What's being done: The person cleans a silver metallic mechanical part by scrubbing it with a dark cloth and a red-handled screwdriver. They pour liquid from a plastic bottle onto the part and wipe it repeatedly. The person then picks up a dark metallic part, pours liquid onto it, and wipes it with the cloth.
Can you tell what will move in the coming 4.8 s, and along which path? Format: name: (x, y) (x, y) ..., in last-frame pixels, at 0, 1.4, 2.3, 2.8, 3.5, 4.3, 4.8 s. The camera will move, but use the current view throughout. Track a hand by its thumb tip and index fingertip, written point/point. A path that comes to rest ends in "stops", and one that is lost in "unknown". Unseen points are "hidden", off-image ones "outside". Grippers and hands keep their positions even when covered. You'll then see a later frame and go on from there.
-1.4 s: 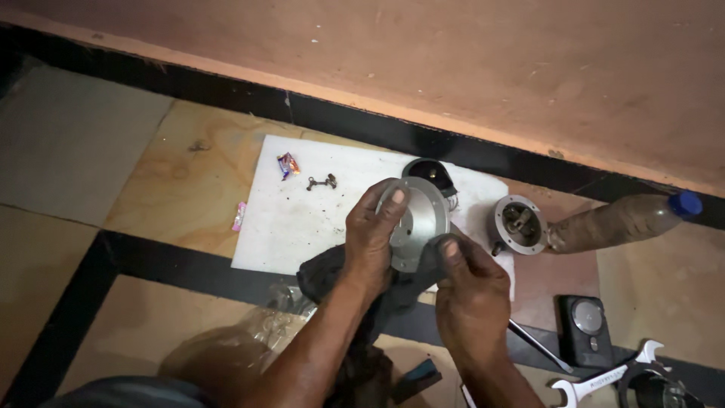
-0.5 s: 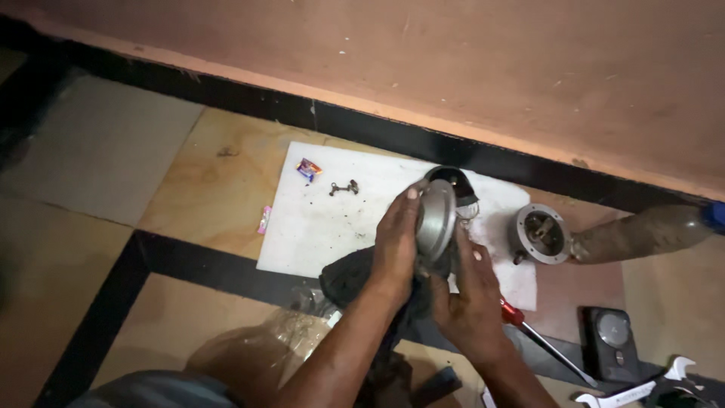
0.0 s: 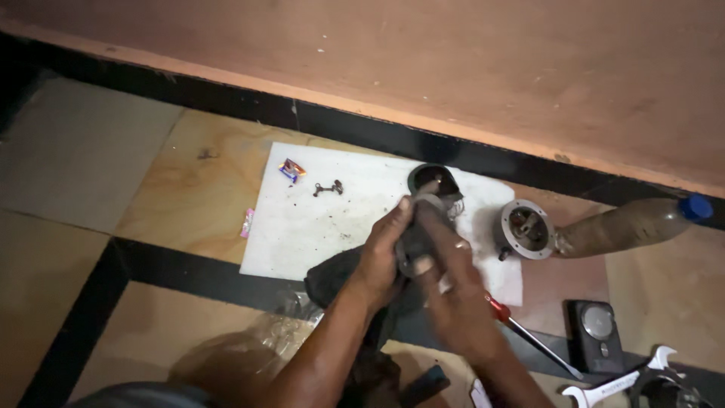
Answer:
silver round metal cover: (421, 227) (395, 227) (410, 235) (436, 242) (456, 207) (406, 312) (456, 254)
dark cloth: (368, 281) (388, 290) (379, 278) (360, 279) (387, 253) (382, 269) (347, 281)
left hand: (390, 192)/(432, 182) (369, 189)/(411, 184) (374, 223)/(401, 215) (397, 235)/(427, 226) (383, 193)/(392, 180) (427, 208)/(437, 198) (428, 232)/(423, 229)
right hand: (420, 256)/(428, 206) (444, 274)/(421, 226) (454, 237)/(451, 225) (470, 218)/(464, 220) (473, 221)/(452, 234) (415, 285)/(413, 280) (496, 223)/(467, 222)

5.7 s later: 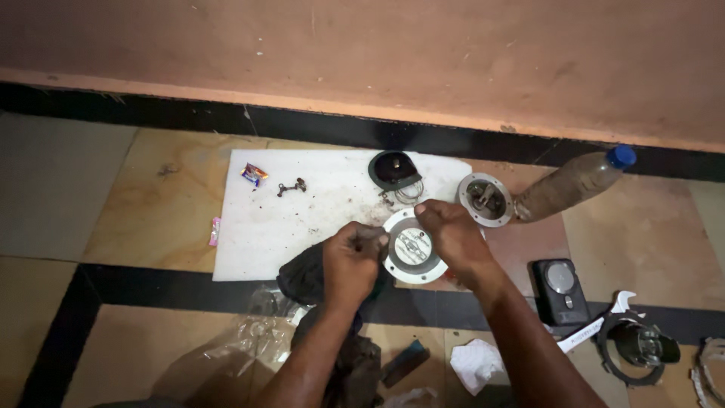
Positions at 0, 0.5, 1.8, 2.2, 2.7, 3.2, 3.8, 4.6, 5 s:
silver round metal cover: (413, 246) (408, 210) (406, 243) (412, 239) (407, 216) (413, 264) (405, 253) (412, 265) (408, 224)
left hand: (383, 232)/(384, 234) (375, 216)/(373, 208) (376, 208)/(373, 204) (375, 215)/(376, 210) (365, 210)/(363, 206) (388, 226)/(387, 222) (381, 221)/(381, 219) (389, 225)/(388, 221) (372, 206)/(369, 205)
right hand: (419, 213)/(409, 224) (437, 193)/(423, 193) (414, 193)/(404, 199) (419, 205)/(412, 221) (423, 188)/(416, 199) (399, 223)/(397, 235) (405, 211)/(403, 210) (401, 224)/(395, 240) (417, 191)/(420, 190)

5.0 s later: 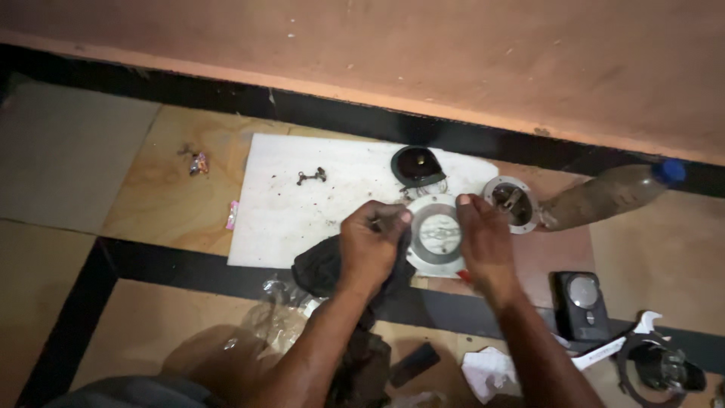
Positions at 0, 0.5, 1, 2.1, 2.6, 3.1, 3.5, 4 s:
silver round metal cover: (438, 235) (423, 228) (421, 288) (511, 287) stops
dark cloth: (324, 269) (324, 269) (324, 269) (272, 284) stops
dark round part with brass center: (417, 165) (417, 165) (417, 165) (417, 165) (417, 165) (417, 165) (414, 172) (443, 152)
left hand: (407, 214)/(404, 213) (394, 204)/(391, 203) (415, 228)/(416, 227) (337, 283)/(342, 254) (345, 246)/(344, 246) (377, 280)/(363, 263) (380, 204)/(370, 204) (385, 194)/(382, 199)
right hand: (455, 203)/(456, 202) (454, 211)/(435, 218) (422, 246)/(417, 258) (393, 313)/(400, 277) (378, 298)/(393, 286) (389, 297)/(402, 281) (430, 204)/(428, 185) (463, 158)/(466, 152)

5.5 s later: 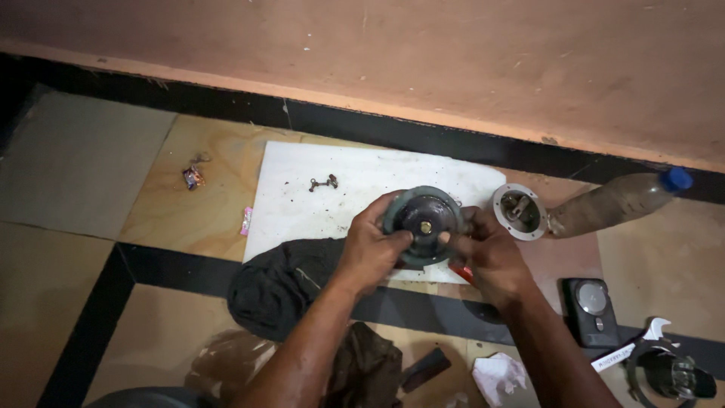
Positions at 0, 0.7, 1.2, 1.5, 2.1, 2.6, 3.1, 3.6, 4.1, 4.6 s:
dark round part with brass center: (424, 227) (423, 229) (405, 226) (403, 229) (438, 230) (440, 240) stops
plastic bottle with blue cap: (616, 204) (616, 204) (611, 206) (579, 196) (544, 175) (521, 181) (532, 177) (524, 176) (523, 176) (527, 170)
left hand: (413, 235)/(410, 195) (412, 236)/(412, 203) (398, 238)/(398, 203) (399, 237)/(396, 200) (427, 236)/(427, 204) (429, 248)/(436, 215) (428, 234)/(434, 218) (428, 227)/(427, 212) (435, 238)/(435, 221) (438, 241)/(436, 221)
right hand: (443, 236)/(442, 220) (459, 231)/(459, 220) (621, 220)/(561, 211) (609, 202)/(560, 197) (567, 168)/(549, 151) (540, 175)/(527, 157) (547, 174)/(534, 155) (537, 174)/(531, 153) stops

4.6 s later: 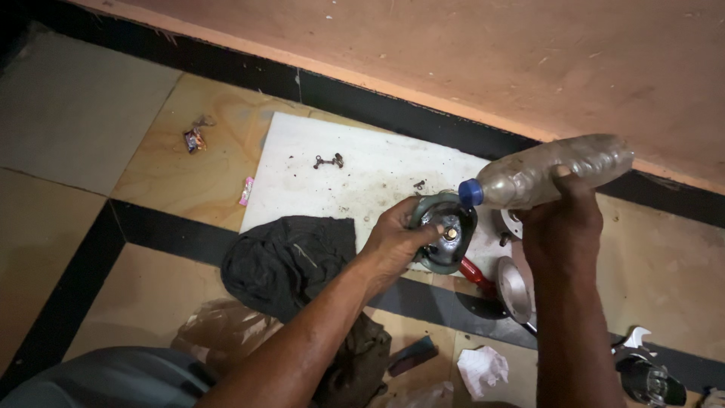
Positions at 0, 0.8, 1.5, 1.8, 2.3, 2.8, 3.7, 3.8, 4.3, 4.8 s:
dark round part with brass center: (445, 233) (445, 220) (443, 215) (444, 214) (438, 213) (438, 223) (435, 214) (435, 217) (436, 219) (433, 212)
plastic bottle with blue cap: (548, 170) (541, 170) (542, 169) (543, 169) (542, 169) (541, 167) (541, 166) (539, 167) (537, 167) (530, 167)
left hand: (443, 234)/(442, 213) (439, 230)/(439, 199) (435, 223)/(435, 198) (435, 220)/(436, 194) (436, 214)/(434, 195) (435, 209)/(433, 197) (435, 218)/(432, 197) (437, 215)/(430, 202) (434, 214)/(428, 197) (433, 211)/(426, 185)
right hand: (561, 174)/(551, 150) (555, 173)/(554, 150) (557, 171)/(557, 148) (558, 170)/(556, 148) (560, 166)/(552, 147) (558, 167)/(551, 147) (556, 167)/(553, 149) (554, 169)/(551, 149) (552, 167)/(550, 148) (543, 169)/(550, 150)

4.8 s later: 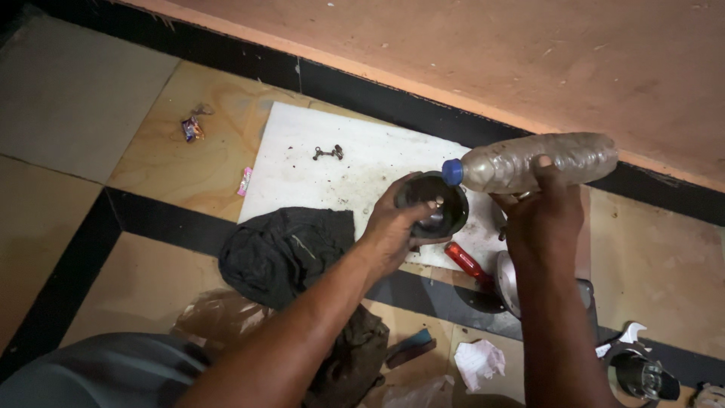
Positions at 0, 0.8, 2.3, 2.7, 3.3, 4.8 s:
dark round part with brass center: (434, 206) (440, 202) (416, 180) (403, 181) (414, 194) (390, 157)
plastic bottle with blue cap: (532, 162) (538, 163) (635, 240) stops
small folded sandpaper strip: hidden hidden (398, 245) (398, 245) (440, 210) (432, 246)
left hand: (434, 205)/(428, 180) (439, 205)/(440, 197) (412, 179)/(411, 165) (404, 177)/(397, 161) (407, 187)/(411, 172) (376, 160)/(378, 136)
right hand: (545, 164)/(552, 146) (548, 166)/(559, 146) (640, 246)/(615, 229) (474, 245)/(473, 237) (445, 224)/(447, 204) (365, 264)/(363, 247)

